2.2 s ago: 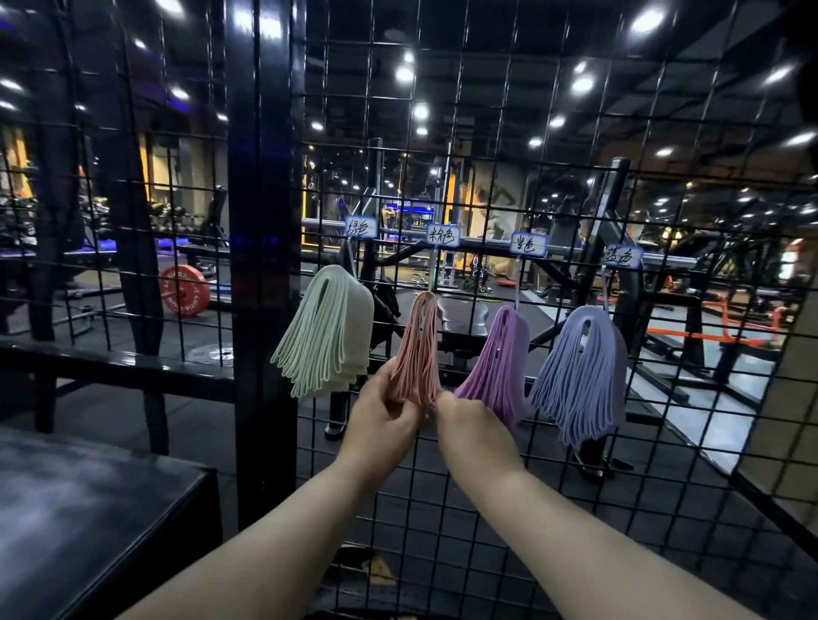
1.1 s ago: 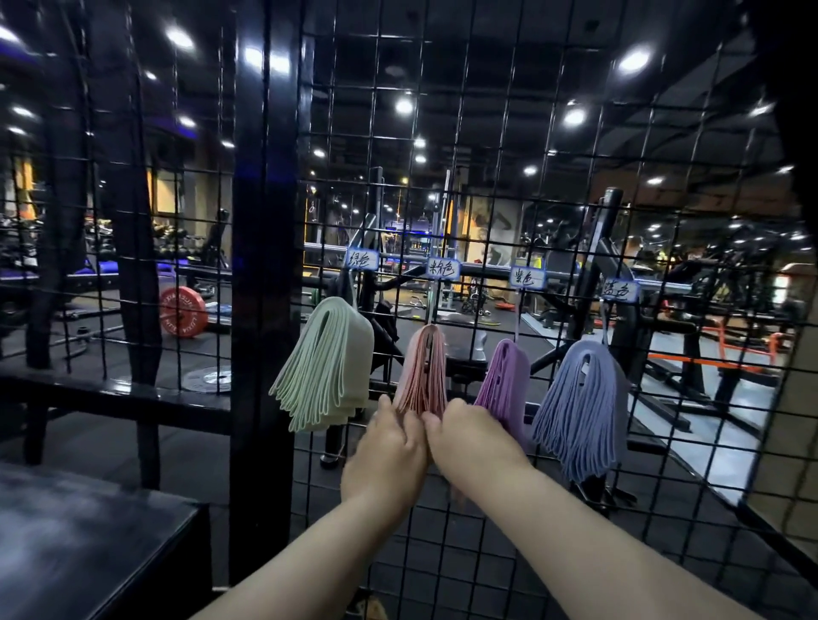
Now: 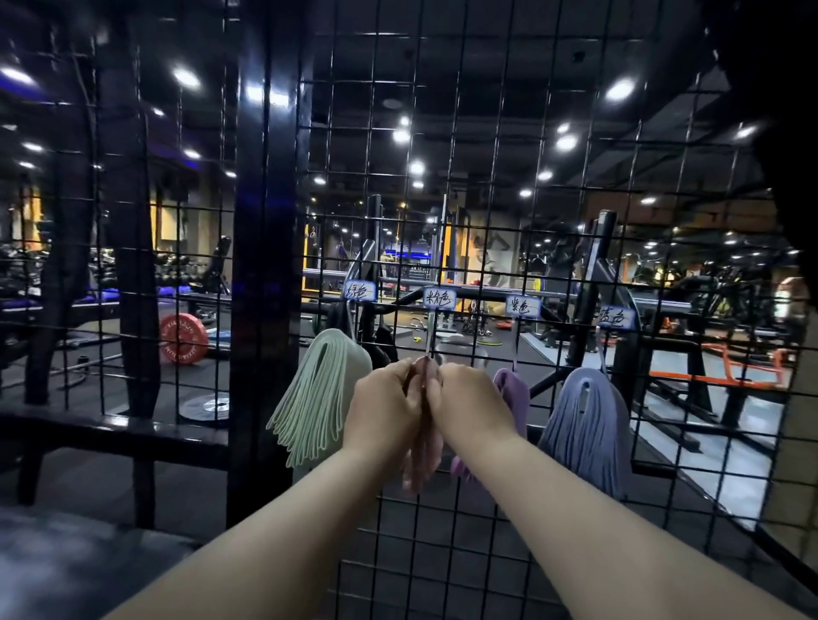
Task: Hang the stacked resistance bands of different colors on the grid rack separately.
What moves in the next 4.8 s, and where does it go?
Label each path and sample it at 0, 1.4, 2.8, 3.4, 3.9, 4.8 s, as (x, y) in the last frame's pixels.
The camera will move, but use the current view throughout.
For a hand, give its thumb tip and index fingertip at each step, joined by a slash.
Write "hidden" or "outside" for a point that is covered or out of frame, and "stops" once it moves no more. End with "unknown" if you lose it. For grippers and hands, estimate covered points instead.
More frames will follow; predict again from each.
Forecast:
bundle of pink resistance bands: (424, 422) (427, 403) (417, 421) (416, 419) (414, 415) (419, 411)
left hand: (421, 372)/(430, 369) (438, 426)/(429, 405) (384, 459)/(401, 436) (382, 460)/(394, 435) (406, 487)/(407, 448) (429, 463)/(387, 423)
right hand: (437, 374)/(432, 389) (452, 444)/(445, 410) (424, 438)/(415, 433) (417, 444)/(422, 427) (417, 459)/(425, 443) (422, 447)/(430, 436)

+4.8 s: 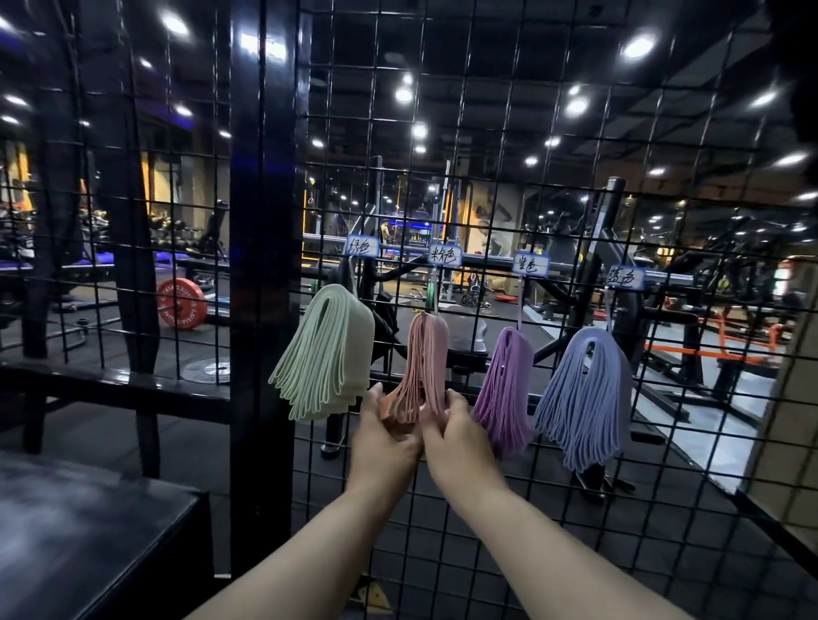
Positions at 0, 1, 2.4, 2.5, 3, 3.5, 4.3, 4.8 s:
bundle of pink resistance bands: (422, 368) (419, 369) (408, 369) (407, 368) (414, 373) (410, 368) (432, 395) (421, 399)
left hand: (431, 418)/(390, 380) (417, 404)/(401, 398) (406, 403)/(404, 412) (407, 403)/(404, 415) (406, 404)/(404, 414) (423, 395)/(408, 390) (427, 329)/(444, 320) (415, 338)/(436, 332)
right hand: (424, 402)/(432, 393) (430, 414)/(424, 413) (424, 362)/(442, 356) (421, 359)/(443, 352) (451, 345)/(449, 333) (442, 349)/(451, 324) (449, 335)/(441, 335) (464, 325)/(436, 317)

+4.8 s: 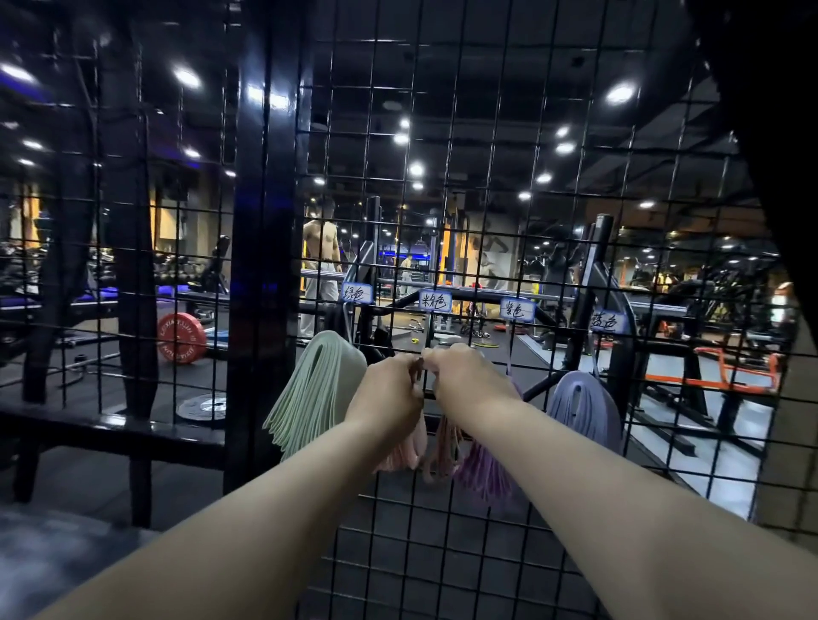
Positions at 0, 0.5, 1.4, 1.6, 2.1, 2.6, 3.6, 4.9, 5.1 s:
bundle of pink resistance bands: (413, 445) (428, 442) (426, 445) (425, 450) (415, 399) (417, 405) stops
left hand: (406, 383)/(427, 377) (399, 385)/(413, 387) (408, 381)/(411, 388) (420, 384)/(416, 390) (409, 405)/(422, 428) (439, 438)/(429, 413) (393, 431)/(416, 421) (404, 437)/(409, 423) (404, 432)/(417, 423)
right hand: (453, 371)/(427, 362) (454, 363)/(432, 354) (431, 358)/(427, 360) (426, 362)/(423, 362) (422, 418)/(430, 401) (415, 428)/(418, 420) (438, 463)/(433, 450) (413, 425)/(410, 456) (419, 421)/(406, 443)

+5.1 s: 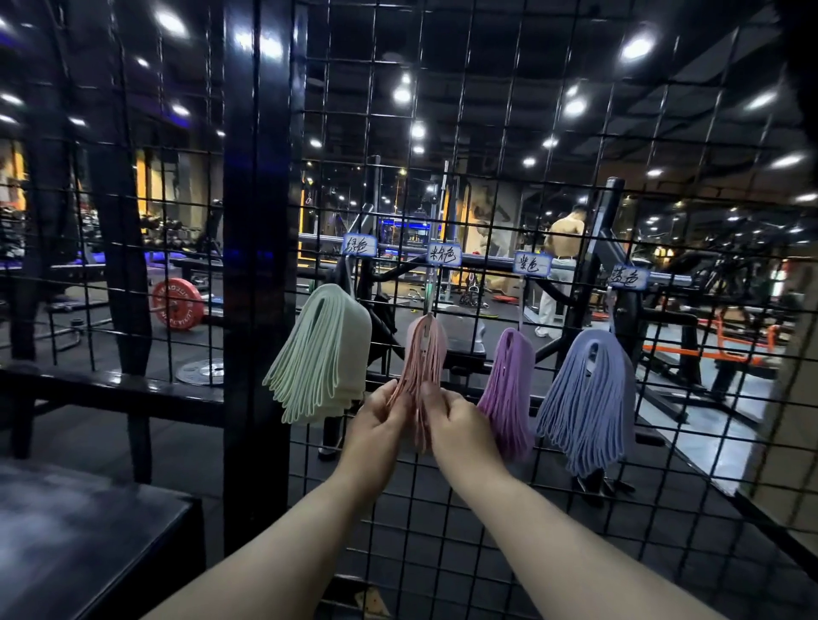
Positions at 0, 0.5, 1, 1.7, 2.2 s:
left hand: (411, 389)/(424, 380) (409, 402)/(419, 384) (400, 398)/(424, 387) (417, 417)/(425, 396) (407, 436)/(423, 430)
right hand: (426, 378)/(412, 401) (431, 383)/(420, 408) (418, 394)/(413, 402) (424, 410)/(419, 397) (422, 424)/(419, 427)

